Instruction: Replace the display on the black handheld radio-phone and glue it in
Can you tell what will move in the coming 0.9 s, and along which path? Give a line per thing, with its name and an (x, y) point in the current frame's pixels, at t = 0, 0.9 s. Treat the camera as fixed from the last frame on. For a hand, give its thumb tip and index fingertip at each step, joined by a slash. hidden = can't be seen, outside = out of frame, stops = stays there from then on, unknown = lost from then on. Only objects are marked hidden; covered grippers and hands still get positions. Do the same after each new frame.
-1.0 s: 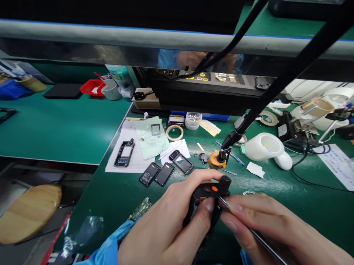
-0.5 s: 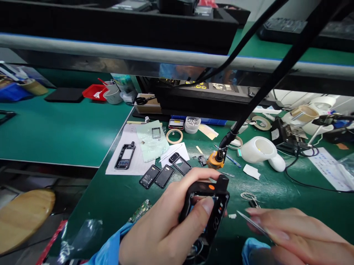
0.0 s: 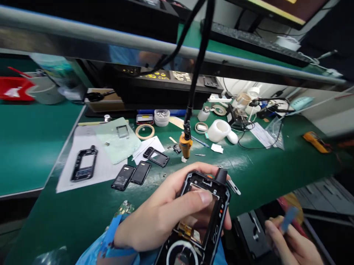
black handheld radio-phone housing: (195, 225) (227, 260)
left hand: (214, 188)/(219, 178) (248, 227)/(251, 217)

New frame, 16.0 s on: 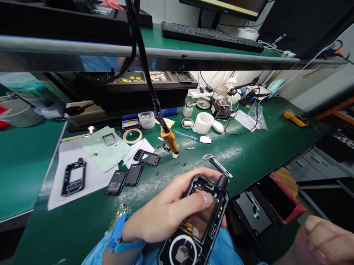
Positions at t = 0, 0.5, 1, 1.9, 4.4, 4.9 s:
black handheld radio-phone housing: (195, 225) (162, 209) (166, 197) (165, 189) hidden hidden
silver and black utility knife: (220, 166) (220, 166) (220, 166) (214, 161) hidden hidden
left hand: (216, 189)/(221, 179) (181, 170)/(180, 158) (178, 159)/(175, 150) (175, 153)/(184, 144) unknown

